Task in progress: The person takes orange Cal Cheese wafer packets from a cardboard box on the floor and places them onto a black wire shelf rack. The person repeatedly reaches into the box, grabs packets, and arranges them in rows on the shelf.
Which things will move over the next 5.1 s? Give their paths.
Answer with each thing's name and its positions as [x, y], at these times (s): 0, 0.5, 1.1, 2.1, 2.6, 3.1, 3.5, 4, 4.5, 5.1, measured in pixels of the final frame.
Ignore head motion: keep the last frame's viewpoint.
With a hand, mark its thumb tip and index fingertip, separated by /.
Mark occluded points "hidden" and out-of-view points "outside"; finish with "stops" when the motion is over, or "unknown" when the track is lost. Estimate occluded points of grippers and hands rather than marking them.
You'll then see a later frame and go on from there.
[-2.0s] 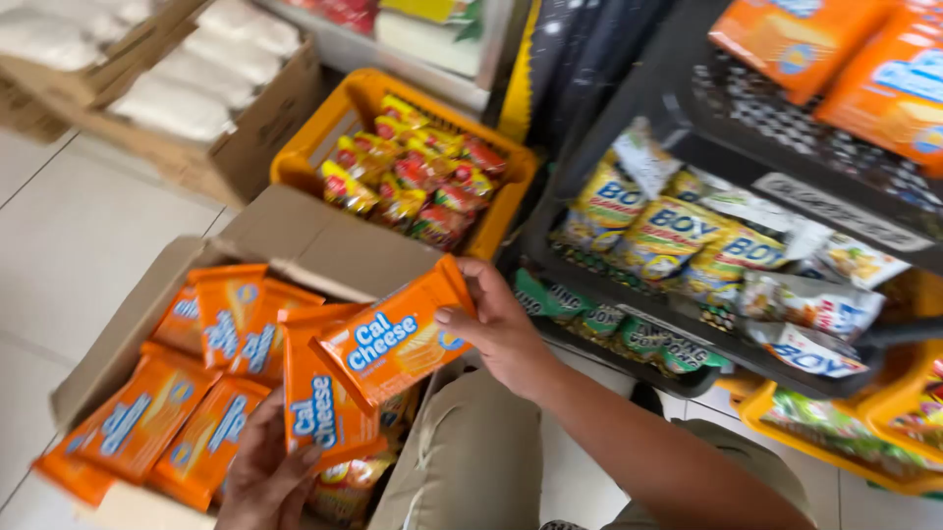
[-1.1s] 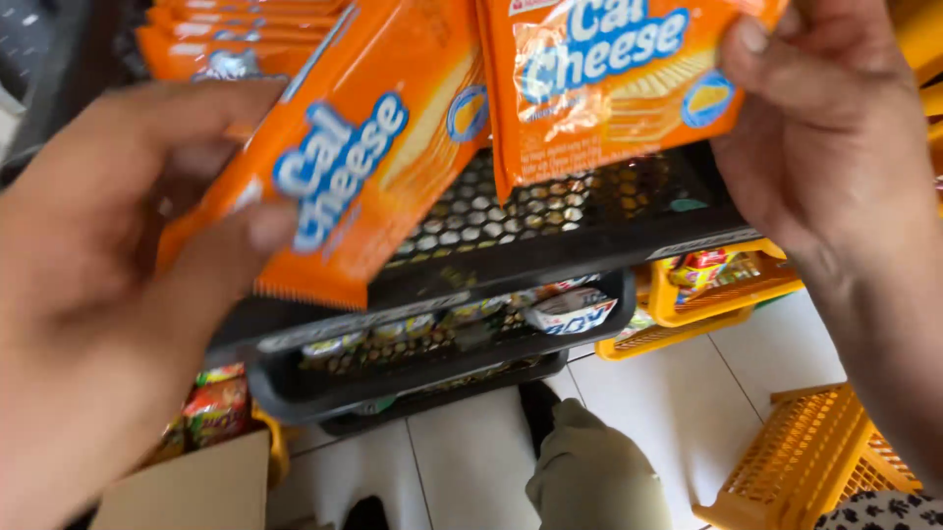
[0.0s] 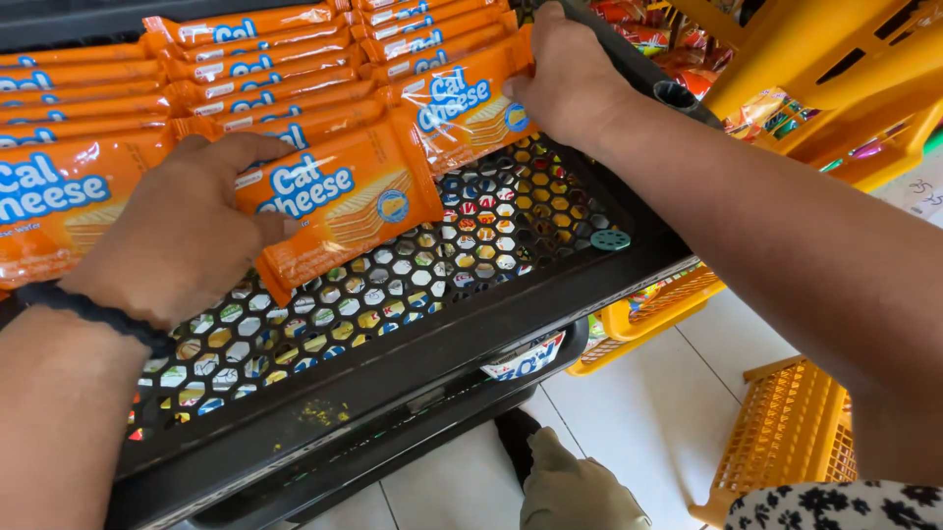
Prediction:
orange Cal Cheese wafer packet: [342, 199] [347, 192] [447, 129] [436, 127] [406, 184] stops
left hand: [287, 227]/[283, 156] [279, 206]/[291, 152] [405, 214]/[386, 186] [426, 214]/[414, 190] [280, 431]/[272, 432] outside outside outside outside outside
right hand: [511, 88]/[543, 32] [497, 69]/outside [521, 78]/[502, 48] [490, 136]/[488, 67] [358, 307]/[351, 300] outside outside outside outside outside

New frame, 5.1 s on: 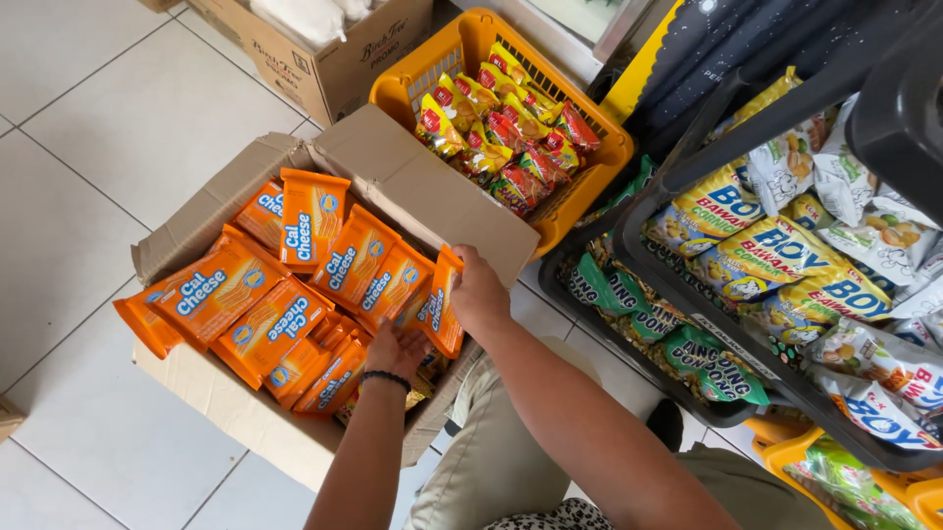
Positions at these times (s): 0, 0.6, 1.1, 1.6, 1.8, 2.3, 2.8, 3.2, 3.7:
orange Cal Cheese wafer packet: [439, 302] [454, 297] [458, 287] [462, 289] [467, 282] [836, 331] outside outside outside
orange Cal Cheese wafer packet: [395, 287] [395, 287] [411, 301] [421, 302] [441, 320] outside outside outside outside
left hand: [387, 317]/[408, 323] [419, 335]/[429, 336] [416, 317]/[414, 320] [410, 332]/[394, 313] [389, 320]/[374, 307] [494, 366]/[504, 314] outside outside outside
right hand: [458, 274]/[458, 249] [463, 265]/[464, 243] [472, 259]/[477, 237] [474, 260]/[481, 237] [482, 255]/[489, 238] outside outside outside outside

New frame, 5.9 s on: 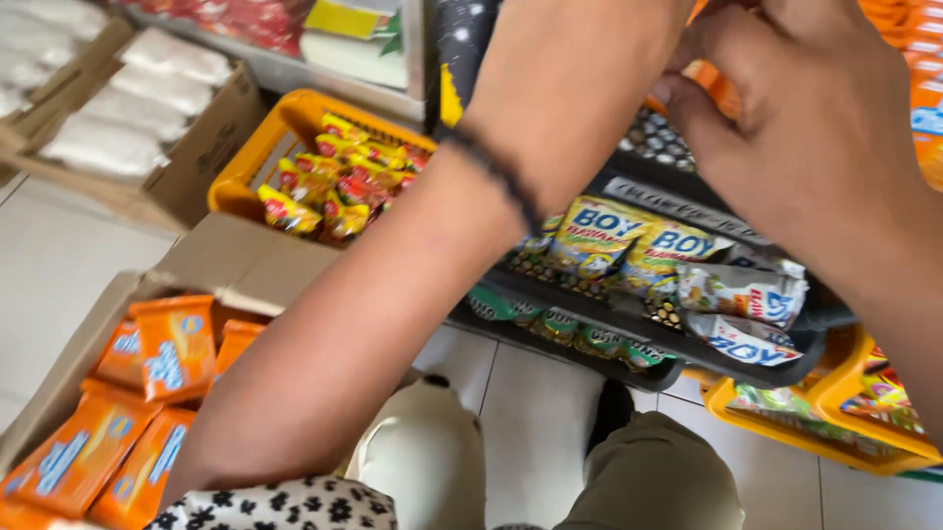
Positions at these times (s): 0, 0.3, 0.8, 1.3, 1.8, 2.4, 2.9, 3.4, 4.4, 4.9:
orange Cal Cheese wafer packet: hidden hidden [254, 394] [305, 370] [317, 379] [318, 386] [298, 347] [304, 333] [271, 315] [473, 240]
orange Cal Cheese wafer packet: hidden hidden [287, 358] [287, 358] [287, 358] [289, 366] [277, 380] [312, 374] [221, 361] [392, 267]
right hand: [673, 103]/[684, 75] [410, 284]/[404, 265] [254, 401]/[252, 393] [321, 377]/[320, 375] [330, 362]/[333, 362] [329, 358]/[329, 356] [316, 347]/[330, 326] [330, 343]/[335, 320] [312, 321]/[314, 302] [547, 264]/[531, 219]

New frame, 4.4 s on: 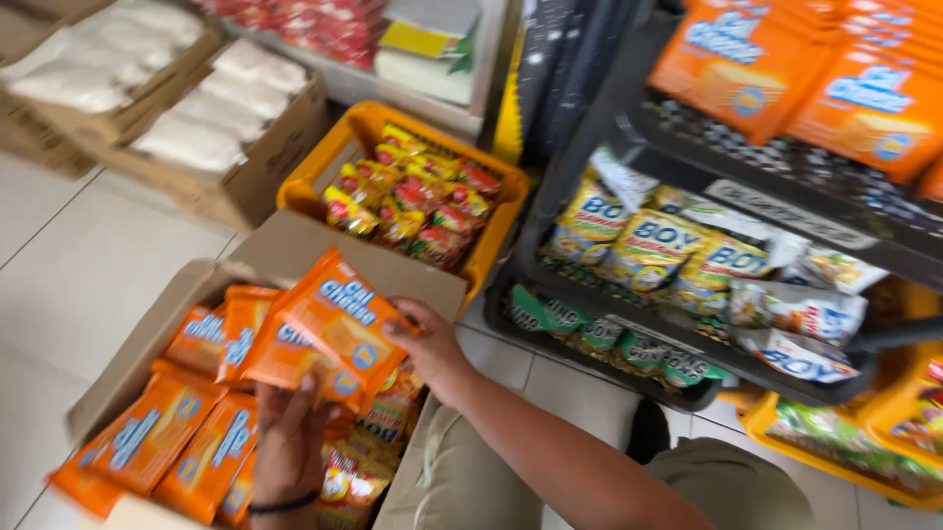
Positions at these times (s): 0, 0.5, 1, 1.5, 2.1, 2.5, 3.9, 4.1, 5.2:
orange Cal Cheese wafer packet: [348, 317] [589, 240] [913, 6] [752, 85] [835, 42] hidden hidden hidden hidden
orange Cal Cheese wafer packet: [302, 358] [507, 265] [680, 165] [696, 149] [717, 142] [751, 84] [729, 95] stops
left hand: [309, 380]/[291, 346] [519, 312]/[485, 233] [665, 195]/[654, 145] [704, 175]/[640, 103] [705, 184]/[648, 112] [762, 180]/[780, 137] [390, 388]/[386, 369] [342, 403]/[339, 379] [268, 445]/[238, 434]
right hand: [387, 324]/[384, 307] [660, 263]/[634, 224] outside [790, 98]/[804, 51] [866, 101]/[829, 92] [866, 56]/[855, 45] [384, 377]/[374, 359] [350, 386]/[342, 379] [341, 419]/[348, 414]

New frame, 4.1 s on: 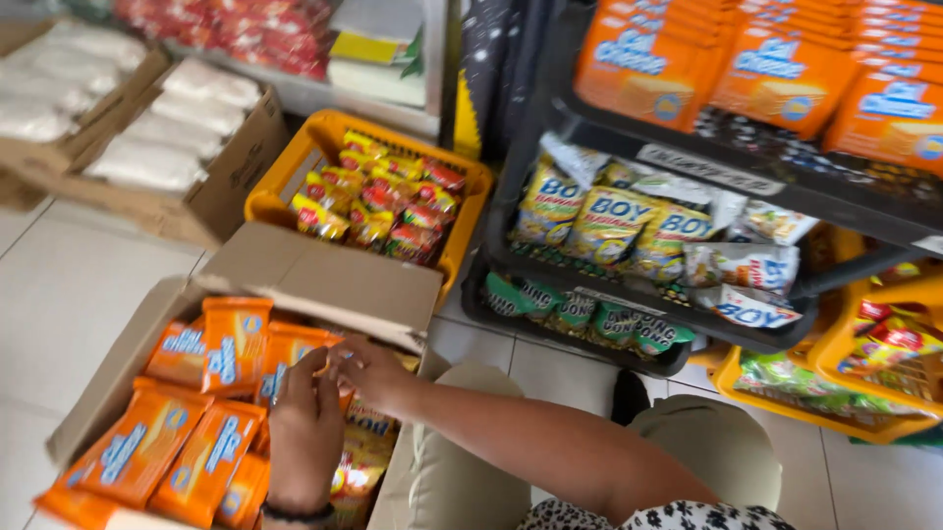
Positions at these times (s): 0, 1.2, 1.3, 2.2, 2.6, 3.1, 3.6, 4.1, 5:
orange Cal Cheese wafer packet: [209, 459] [212, 431] [199, 442] [357, 335] [356, 324] [349, 319] [459, 301] outside [886, 66]
orange Cal Cheese wafer packet: [236, 344] [236, 344] [236, 344] [261, 333] [291, 335] [297, 339] [341, 352] [785, 224] [805, 209]
left hand: [323, 374]/[319, 353] [256, 426]/[226, 418] [257, 406]/[241, 404] [307, 376]/[267, 364] [330, 390]/[300, 376] [327, 374]/[313, 365] [343, 372]/[324, 338] [718, 217]/[714, 168] [737, 202]/[727, 159]
right hand: [332, 363]/[325, 357] [326, 395]/[332, 391] [314, 391]/[324, 388] [366, 347]/[366, 317] [370, 332]/[372, 304] [378, 346]/[360, 299] [499, 310]/[483, 268] outside [908, 82]/[941, 40]

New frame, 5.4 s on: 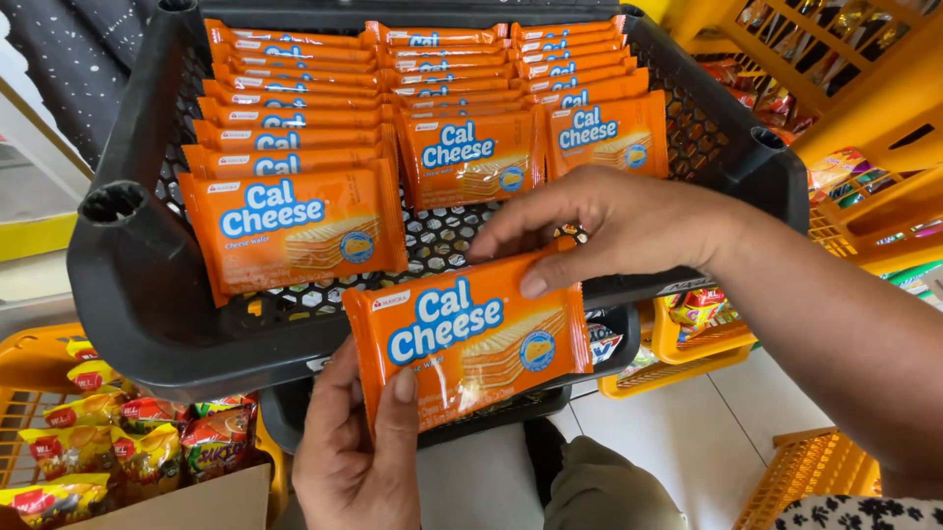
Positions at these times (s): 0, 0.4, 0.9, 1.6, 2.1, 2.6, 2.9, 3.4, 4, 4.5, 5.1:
orange Cal Cheese wafer packet: [469, 336] [486, 162] [468, 190] [473, 193] [427, 225] [427, 225] hidden hidden hidden hidden hidden
left hand: [405, 383]/[367, 332] [402, 380]/[373, 342] [302, 283]/[242, 286] [318, 261]/[235, 220] [276, 281]/[259, 266] outside outside outside outside outside outside
right hand: [523, 277]/[478, 244] [541, 151]/[512, 127] [501, 178]/[483, 147] [497, 203]/[482, 140] [414, 283]/[388, 224] outside outside outside outside outside outside

